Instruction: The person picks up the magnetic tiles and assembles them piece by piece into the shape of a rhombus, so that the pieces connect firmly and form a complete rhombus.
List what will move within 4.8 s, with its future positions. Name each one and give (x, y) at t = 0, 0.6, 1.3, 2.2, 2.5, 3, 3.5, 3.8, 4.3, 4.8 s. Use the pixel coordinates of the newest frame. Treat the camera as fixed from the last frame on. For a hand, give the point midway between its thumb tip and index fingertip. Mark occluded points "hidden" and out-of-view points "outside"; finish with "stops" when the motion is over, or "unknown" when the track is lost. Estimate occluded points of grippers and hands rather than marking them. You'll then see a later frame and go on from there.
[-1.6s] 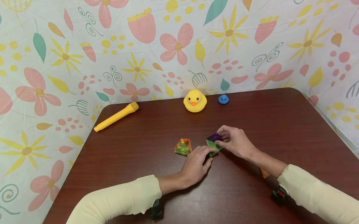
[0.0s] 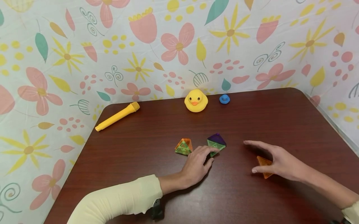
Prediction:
orange triangular magnetic tile: (265, 166) (265, 166) (267, 167) (266, 166) (263, 165) (261, 165) (261, 165) (261, 166) (258, 163) (244, 158)
right hand: (253, 156) (266, 165) (267, 167) (269, 165) (269, 163) (271, 163) (272, 164) (272, 165) (271, 163) (256, 158)

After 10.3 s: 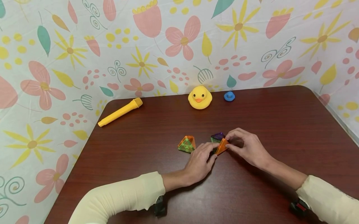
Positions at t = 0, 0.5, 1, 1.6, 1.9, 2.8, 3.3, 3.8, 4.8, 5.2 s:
right hand: (232, 145) (232, 144) (232, 144) (232, 143) (229, 142) (221, 145) (221, 145) (223, 144) (230, 142) (230, 143)

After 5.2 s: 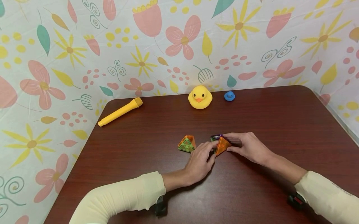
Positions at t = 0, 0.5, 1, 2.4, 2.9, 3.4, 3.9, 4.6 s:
green and orange magnetic tile pyramid: (187, 144) (187, 144) (187, 144) (187, 144) (188, 144) (188, 144) (189, 144) (194, 146)
left hand: (224, 148) (224, 149) (224, 149) (199, 135) (195, 142) (194, 144) (195, 144) (200, 145)
right hand: (230, 143) (230, 143) (228, 144) (221, 146) (222, 146) (226, 144) (226, 144) (223, 144)

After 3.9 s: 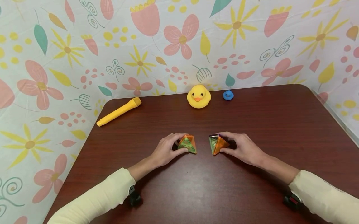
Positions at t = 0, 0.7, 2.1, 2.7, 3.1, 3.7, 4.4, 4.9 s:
orange triangular magnetic tile: (220, 145) (217, 145) (213, 146) stops
green and purple magnetic tile assembly: (214, 142) (210, 143) (207, 143) stops
green and orange magnetic tile pyramid: (188, 144) (193, 145) (196, 146) stops
left hand: (194, 144) (199, 145) (201, 145) (196, 147) stops

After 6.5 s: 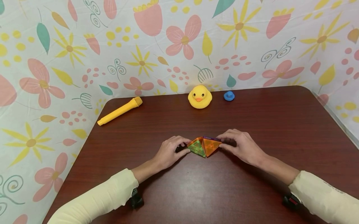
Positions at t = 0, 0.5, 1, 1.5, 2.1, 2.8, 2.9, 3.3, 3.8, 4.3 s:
right hand: (224, 143) (223, 142) (215, 146) (210, 146) (207, 147) (207, 147) (207, 147) (207, 147) (210, 146) (218, 143)

